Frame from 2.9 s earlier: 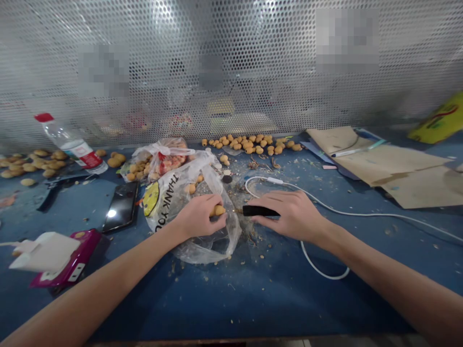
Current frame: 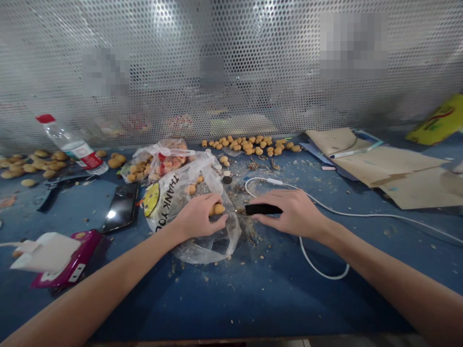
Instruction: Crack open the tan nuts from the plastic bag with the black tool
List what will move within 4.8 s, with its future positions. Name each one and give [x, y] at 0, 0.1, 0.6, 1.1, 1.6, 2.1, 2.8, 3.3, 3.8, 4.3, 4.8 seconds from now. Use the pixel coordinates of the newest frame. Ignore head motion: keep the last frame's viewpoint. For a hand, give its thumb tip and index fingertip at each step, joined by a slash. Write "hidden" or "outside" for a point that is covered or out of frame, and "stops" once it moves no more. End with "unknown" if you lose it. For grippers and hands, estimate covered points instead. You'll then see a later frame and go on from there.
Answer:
black corded hand tool: [263, 209] [263, 209] [263, 209] [262, 210] [261, 211] [260, 213] [258, 218] [260, 215] [260, 215] [260, 216] [261, 207]
right hand: [258, 214]/[251, 203] [257, 214]/[250, 203] [256, 214]/[250, 204] [256, 213]/[250, 204] [255, 216]/[249, 207] [254, 219]/[247, 208] [252, 222]/[242, 211] [253, 219]/[242, 209] [253, 219]/[242, 209] [258, 222]/[247, 210] [260, 211]/[255, 200]

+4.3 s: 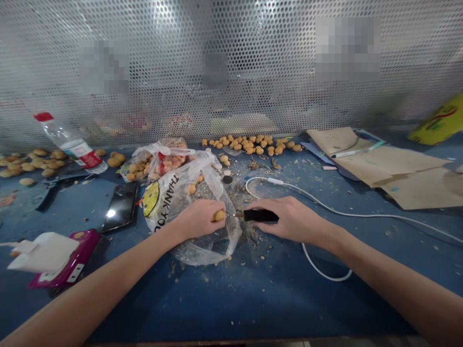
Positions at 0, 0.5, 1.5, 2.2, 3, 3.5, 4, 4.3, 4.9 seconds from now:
tan oval nut: [219, 215] [219, 215] [210, 223] stops
left hand: [223, 217]/[219, 218] [224, 216]/[219, 217] [219, 226]/[229, 222] stops
right hand: [259, 222]/[247, 210] [261, 211]/[255, 200] [258, 216]/[245, 204] [258, 218]/[244, 206] [258, 219]/[244, 208] [259, 219]/[244, 209] [260, 216]/[246, 205] [260, 216]/[247, 205] [260, 221]/[245, 210]

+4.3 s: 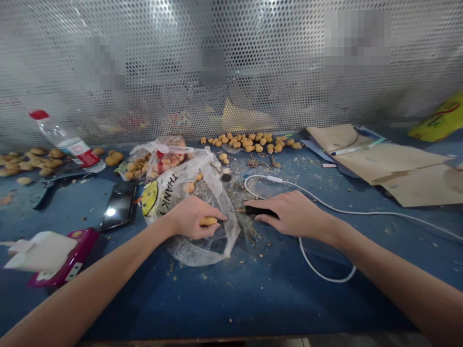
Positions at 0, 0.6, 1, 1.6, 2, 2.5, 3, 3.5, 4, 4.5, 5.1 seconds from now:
black corded hand tool: [262, 211] [262, 216] [260, 218] [261, 217] [262, 212] [262, 211] [262, 212] [262, 213] [262, 210] [263, 198] [261, 203]
right hand: [259, 214]/[246, 203] [259, 219]/[244, 208] [259, 219]/[243, 209] [258, 219]/[243, 209] [259, 215]/[244, 203] [260, 215]/[245, 203] [260, 215]/[245, 204] [260, 216]/[245, 206] [260, 213]/[246, 202] [259, 200]/[249, 186] [257, 206]/[246, 192]

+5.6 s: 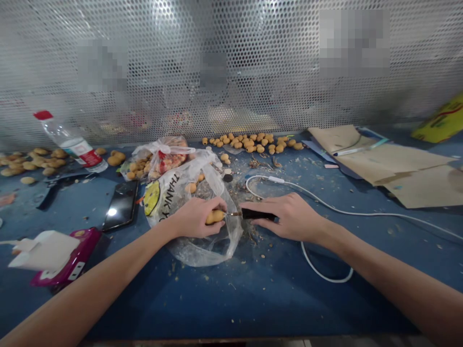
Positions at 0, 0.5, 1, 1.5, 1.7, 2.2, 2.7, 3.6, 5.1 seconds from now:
black corded hand tool: [259, 215] [259, 215] [259, 215] [259, 216] [259, 216] [259, 215] [262, 208] [279, 177] [279, 175]
left hand: [221, 223]/[223, 212] [222, 222]/[221, 214] [222, 222]/[221, 215] [222, 222]/[221, 216] [222, 222]/[221, 215] [221, 222]/[221, 214] [222, 222]/[221, 215] [221, 221]/[219, 221] [236, 174]/[238, 167]
right hand: [256, 218]/[241, 205] [258, 218]/[241, 205] [258, 219]/[241, 206] [257, 219]/[241, 205] [257, 219]/[241, 206] [258, 219]/[241, 206] [259, 213]/[257, 208] [283, 180]/[277, 178] [271, 179]/[266, 170]

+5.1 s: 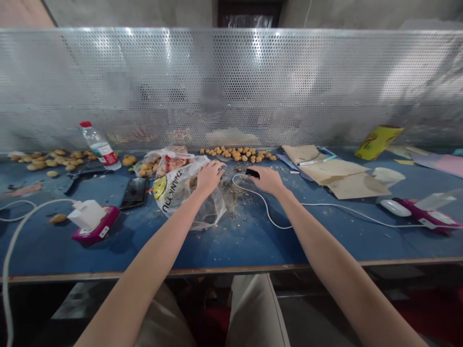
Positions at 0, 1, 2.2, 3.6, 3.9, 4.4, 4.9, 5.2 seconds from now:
black corded hand tool: [254, 173] [250, 177] [260, 173] [249, 183] [240, 190] stops
tan oval nut: hidden hidden [216, 175] [209, 188] stops
left hand: [223, 171]/[225, 167] [230, 179]/[227, 178] [219, 185]/[218, 176] [211, 194]/[212, 188] [211, 195]/[213, 189] stops
right hand: [248, 176]/[246, 171] [245, 180]/[241, 173] [254, 175]/[254, 171] [240, 188]/[236, 183] [232, 196]/[226, 191] stops

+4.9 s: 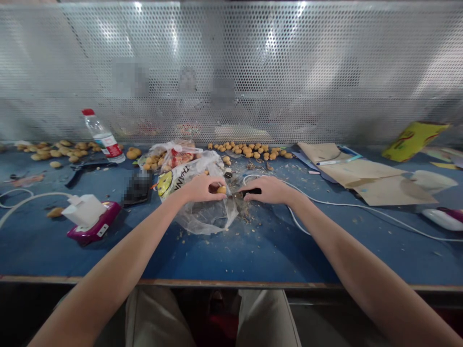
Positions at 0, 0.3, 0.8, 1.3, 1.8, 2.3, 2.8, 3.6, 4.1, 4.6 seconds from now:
black corded hand tool: [252, 191] [253, 191] [253, 191] [253, 191] [253, 191] [253, 190] [258, 182] [259, 177] stops
left hand: [225, 197]/[224, 191] [224, 197]/[223, 191] [225, 196]/[223, 191] [224, 196]/[224, 190] [224, 196]/[223, 190] [225, 196]/[222, 190] [224, 195]/[222, 189] [219, 190]/[222, 189] [221, 205]/[218, 204] [220, 202]/[214, 202]
right hand: [244, 197]/[238, 192] [244, 198]/[238, 192] [244, 198]/[238, 192] [244, 198]/[238, 192] [244, 198]/[239, 192] [244, 198]/[239, 192] [247, 187]/[249, 184] [250, 179]/[256, 182] stops

